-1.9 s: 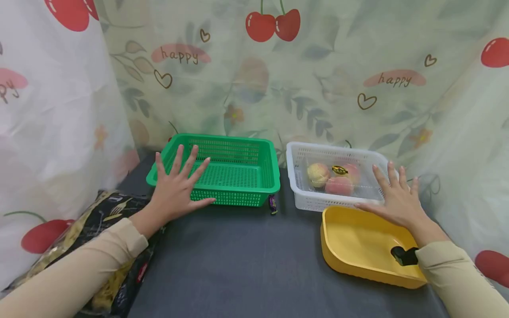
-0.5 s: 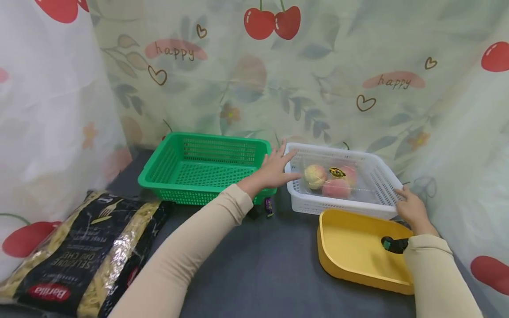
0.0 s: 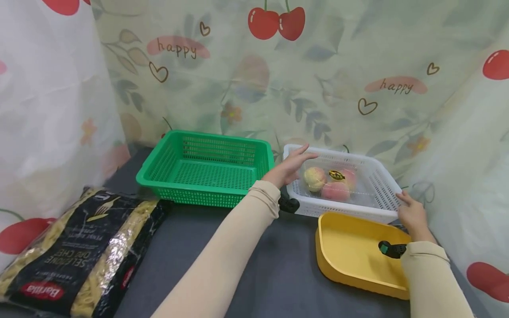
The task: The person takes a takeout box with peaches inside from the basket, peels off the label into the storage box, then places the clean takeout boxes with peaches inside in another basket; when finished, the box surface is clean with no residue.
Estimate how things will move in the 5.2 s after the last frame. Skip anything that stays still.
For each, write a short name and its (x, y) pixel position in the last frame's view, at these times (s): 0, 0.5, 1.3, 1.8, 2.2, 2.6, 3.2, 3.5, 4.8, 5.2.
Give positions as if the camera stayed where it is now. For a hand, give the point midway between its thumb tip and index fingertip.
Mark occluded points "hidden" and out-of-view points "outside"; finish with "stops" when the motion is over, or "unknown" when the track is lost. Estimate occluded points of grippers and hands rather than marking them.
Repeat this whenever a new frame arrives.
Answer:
clear plastic box of peaches: (332, 185) (332, 185) (334, 184) (335, 184) (333, 182) (334, 178) (342, 170) (349, 165) (325, 208) (306, 224)
black and yellow sticker label: (336, 175) (336, 175) (338, 174) (338, 175) (337, 172) (337, 168) (346, 160) (351, 153) (325, 195) (308, 209)
left hand: (310, 150) (305, 162) (306, 170) (306, 173) (305, 166) (304, 158) (308, 150) (309, 146) (277, 175) (257, 188)

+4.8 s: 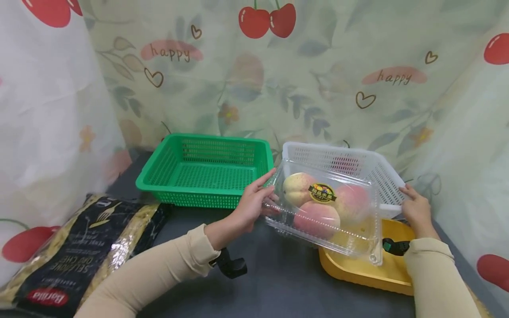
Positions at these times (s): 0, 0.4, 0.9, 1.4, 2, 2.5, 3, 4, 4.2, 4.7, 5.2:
clear plastic box of peaches: (322, 206) (303, 223) (280, 250) (269, 253) stops
black and yellow sticker label: (322, 193) (304, 207) (282, 234) (271, 238) (269, 242) stops
left hand: (274, 175) (254, 189) (235, 211) (225, 221) (226, 232) stops
right hand: (398, 192) (399, 192) (398, 192) (397, 192) (398, 191) (375, 165) (304, 181) (260, 240) (259, 238) (258, 236) (259, 234)

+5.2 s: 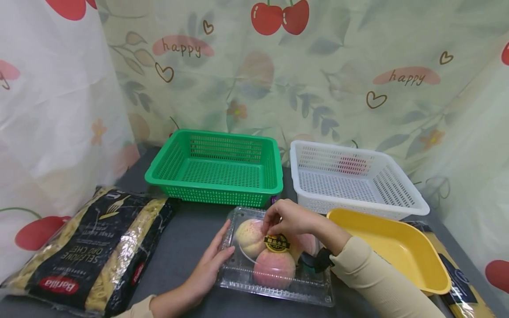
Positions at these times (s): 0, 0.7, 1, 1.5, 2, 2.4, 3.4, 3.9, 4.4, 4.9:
right hand: (266, 231) (269, 229) (270, 230) (271, 230) (274, 230) stops

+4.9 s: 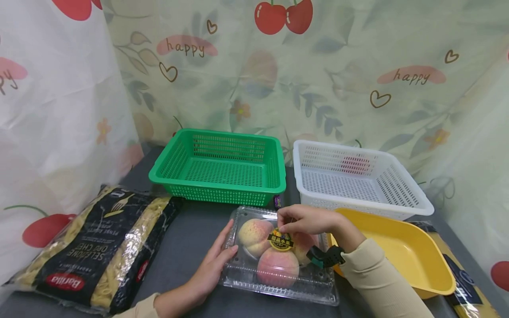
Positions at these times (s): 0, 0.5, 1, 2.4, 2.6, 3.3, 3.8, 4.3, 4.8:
black and yellow sticker label: (281, 240) (281, 240) (281, 240) (282, 238) (282, 237) (286, 216) (301, 213) (319, 213) (337, 210)
right hand: (280, 229) (280, 228) (279, 228) (282, 227) (282, 227) (284, 211) (301, 204) (318, 205) (335, 205)

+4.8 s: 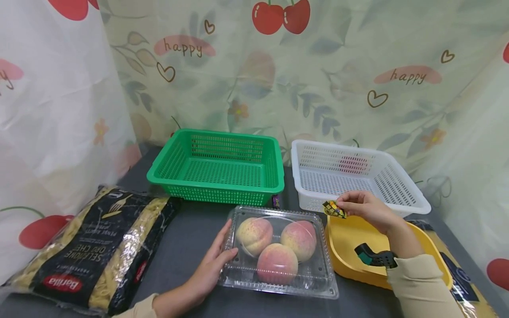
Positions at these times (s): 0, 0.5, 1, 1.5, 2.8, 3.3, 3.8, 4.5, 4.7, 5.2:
black and yellow sticker label: (335, 209) (344, 212) (348, 219) (352, 224) (349, 232) (351, 233) (350, 233) (352, 235) (352, 235) (355, 244)
right hand: (333, 204) (341, 207) (348, 211) (353, 214) (348, 222) stops

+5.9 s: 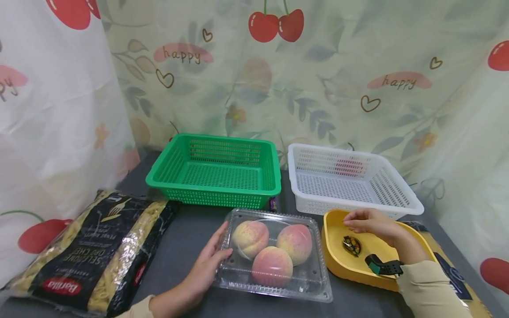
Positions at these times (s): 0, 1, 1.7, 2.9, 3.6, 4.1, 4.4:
clear plastic box of peaches: (273, 253) (258, 256) (242, 258) (231, 261) stops
left hand: (232, 231) (215, 232) (199, 234) (187, 239) (186, 239) (185, 241) (181, 244)
right hand: (342, 220) (327, 213) (310, 201) (272, 167) (267, 170) stops

